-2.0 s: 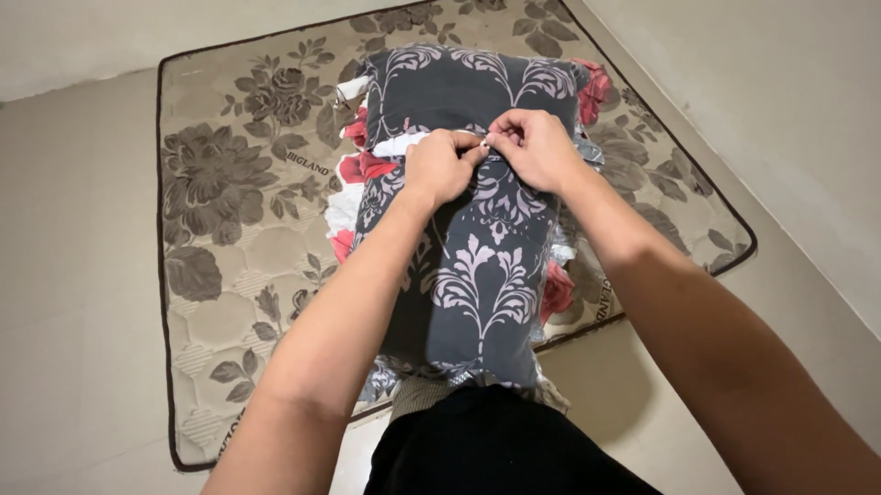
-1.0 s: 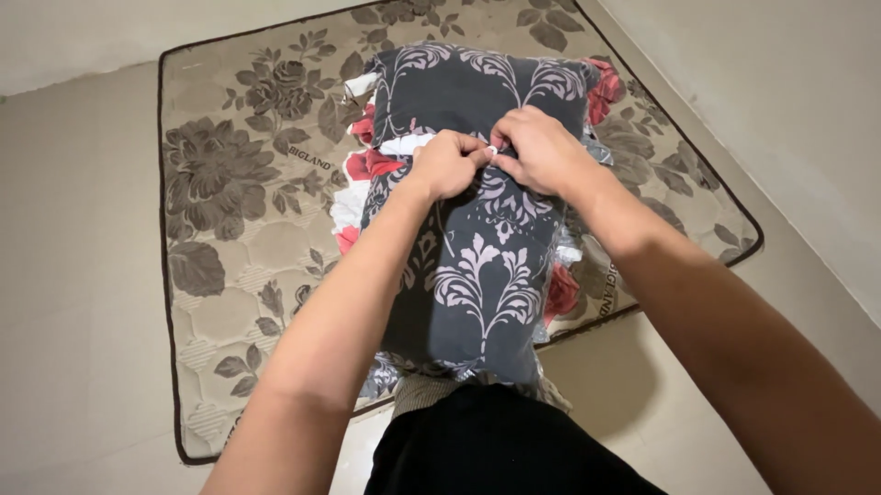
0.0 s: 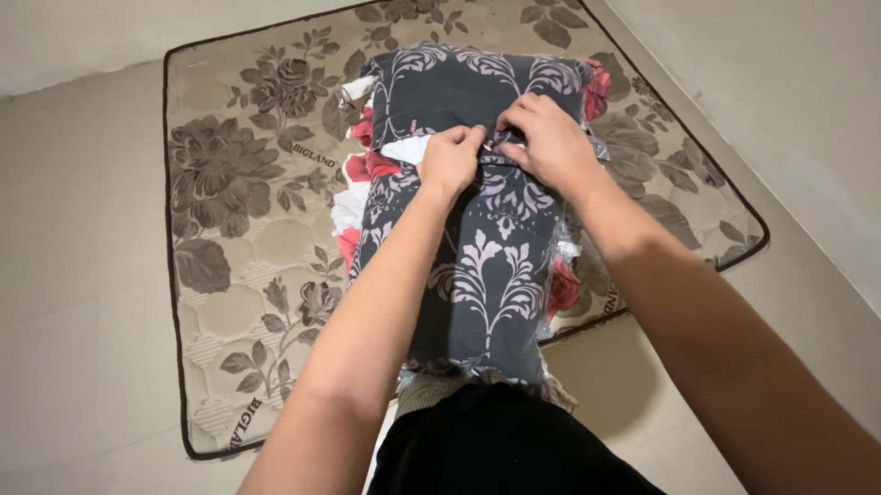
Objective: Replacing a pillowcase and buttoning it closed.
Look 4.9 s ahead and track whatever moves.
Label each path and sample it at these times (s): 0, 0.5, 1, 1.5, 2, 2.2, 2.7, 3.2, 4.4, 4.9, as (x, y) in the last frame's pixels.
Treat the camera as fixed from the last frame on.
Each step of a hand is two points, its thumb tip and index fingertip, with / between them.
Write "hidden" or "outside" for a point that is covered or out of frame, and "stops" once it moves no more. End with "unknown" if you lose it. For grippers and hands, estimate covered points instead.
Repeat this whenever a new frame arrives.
left hand: (483, 128)/(484, 147) (484, 146)/(494, 145) (483, 143)/(478, 138) (495, 140)/(492, 132) (498, 141)/(495, 137) (500, 141)/(496, 142) (494, 144)/(493, 138) (496, 143)/(491, 126) (483, 147)/(491, 129) (484, 154)/(482, 140)
right hand: (502, 152)/(502, 131) (503, 126)/(505, 118) (500, 126)/(502, 119) (510, 131)/(511, 125) (508, 132)/(507, 126) (508, 135)/(506, 127) (505, 132)/(505, 125) (504, 137)/(503, 127) (501, 138)/(498, 139) (495, 149)/(495, 147)

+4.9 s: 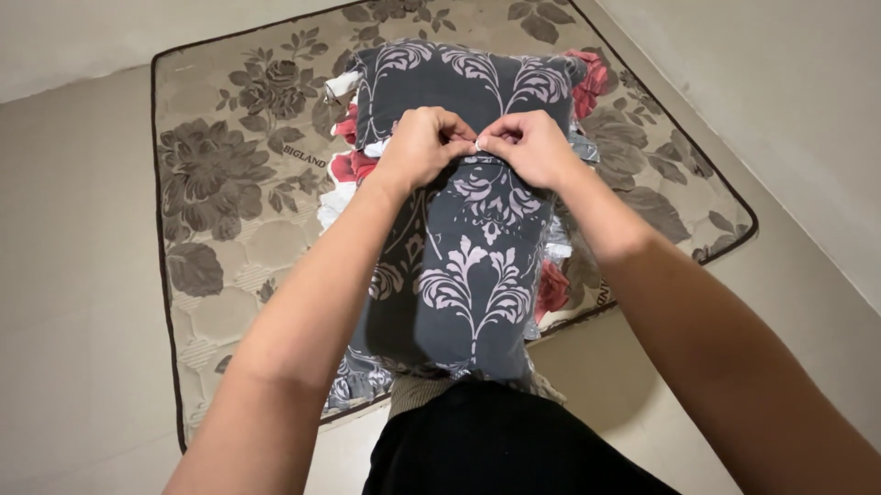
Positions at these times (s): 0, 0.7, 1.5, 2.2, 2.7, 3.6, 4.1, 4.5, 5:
left hand: (472, 150)/(469, 136) (479, 153)/(474, 139) (466, 157)/(464, 149) (467, 155)/(450, 160) (465, 133)/(457, 130) (472, 128)/(467, 127) (477, 132)/(472, 127) (474, 130)/(471, 129) (470, 113)/(465, 137)
right hand: (482, 144)/(483, 142) (486, 145)/(487, 143) (477, 146)/(475, 139) (481, 127)/(486, 124) (481, 113)/(487, 111) (481, 122)/(481, 119) (477, 150)/(485, 128) (481, 145)/(483, 133) (483, 137)/(484, 129)

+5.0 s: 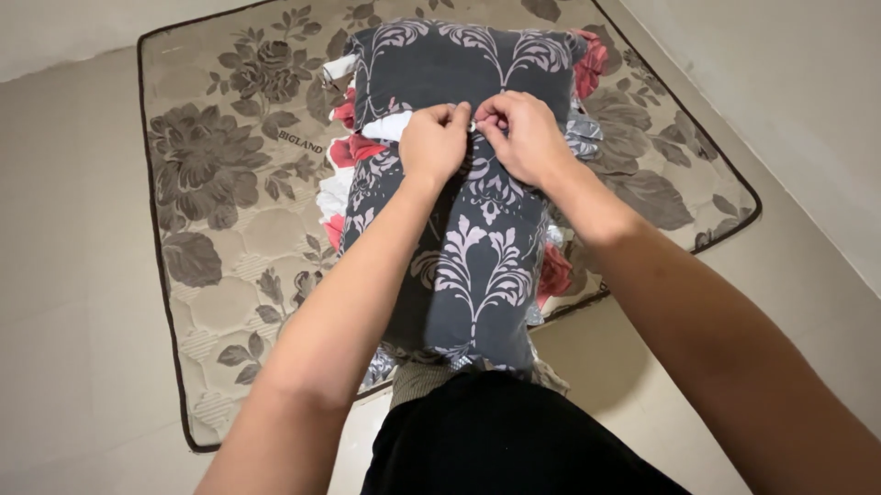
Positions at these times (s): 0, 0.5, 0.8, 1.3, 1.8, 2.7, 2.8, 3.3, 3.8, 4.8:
left hand: (470, 102)/(465, 126) (466, 107)/(467, 125) (474, 110)/(480, 126) (457, 108)/(463, 128) (461, 154)/(454, 140) (477, 153)/(471, 137) (473, 149)/(470, 136) (482, 136)/(481, 130) (486, 139)/(485, 131) (485, 140)/(482, 125)

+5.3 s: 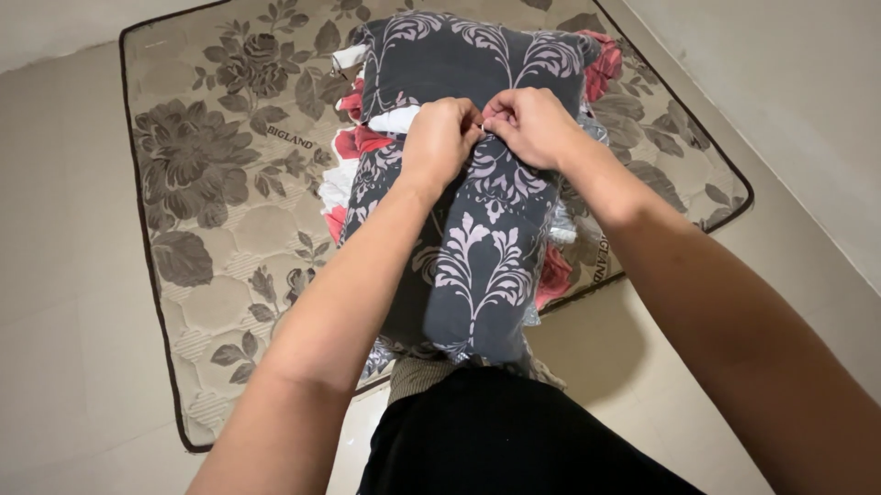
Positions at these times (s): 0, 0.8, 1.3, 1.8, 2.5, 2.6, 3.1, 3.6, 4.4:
pillow in dark floral ruffled pillowcase: (458, 183) (454, 180) (451, 182) (452, 185) (450, 184) (450, 184) (451, 186) (445, 188) (445, 194)
left hand: (481, 132)/(477, 123) (479, 118)/(474, 114) (477, 111)/(471, 106) (476, 113)/(470, 113) (471, 114)/(466, 113) (472, 116)/(467, 114) (467, 122)/(467, 115) (440, 130)/(456, 106) (401, 125)/(399, 121)
right hand: (490, 123)/(490, 116) (484, 121)/(483, 109) (482, 127)/(481, 101) (484, 116)/(482, 109) (482, 105)/(494, 106) (485, 103)/(494, 102) (482, 129)/(486, 114) (470, 118)/(467, 100) (492, 134)/(493, 121)

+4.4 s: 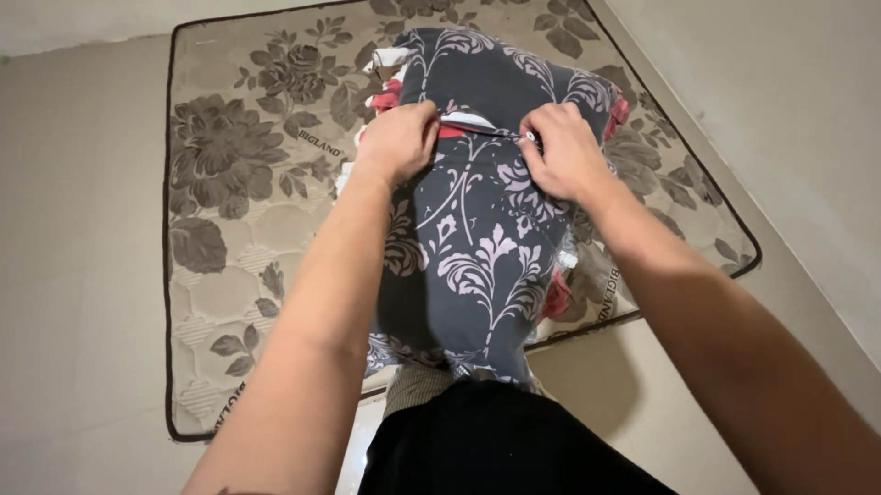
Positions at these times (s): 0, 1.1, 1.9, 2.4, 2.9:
pillow in dark floral ruffled pillowcase: (471, 198) (544, 184) (536, 182) (536, 218) (588, 231)
left hand: (437, 129)/(434, 126) (565, 126)/(525, 130) (564, 122)/(519, 136) (550, 154)/(509, 164) (623, 174)/(625, 145)
right hand: (523, 145)/(525, 134) (592, 110)/(608, 142) (564, 133)/(610, 144) (553, 163)/(600, 166) (618, 185)/(665, 202)

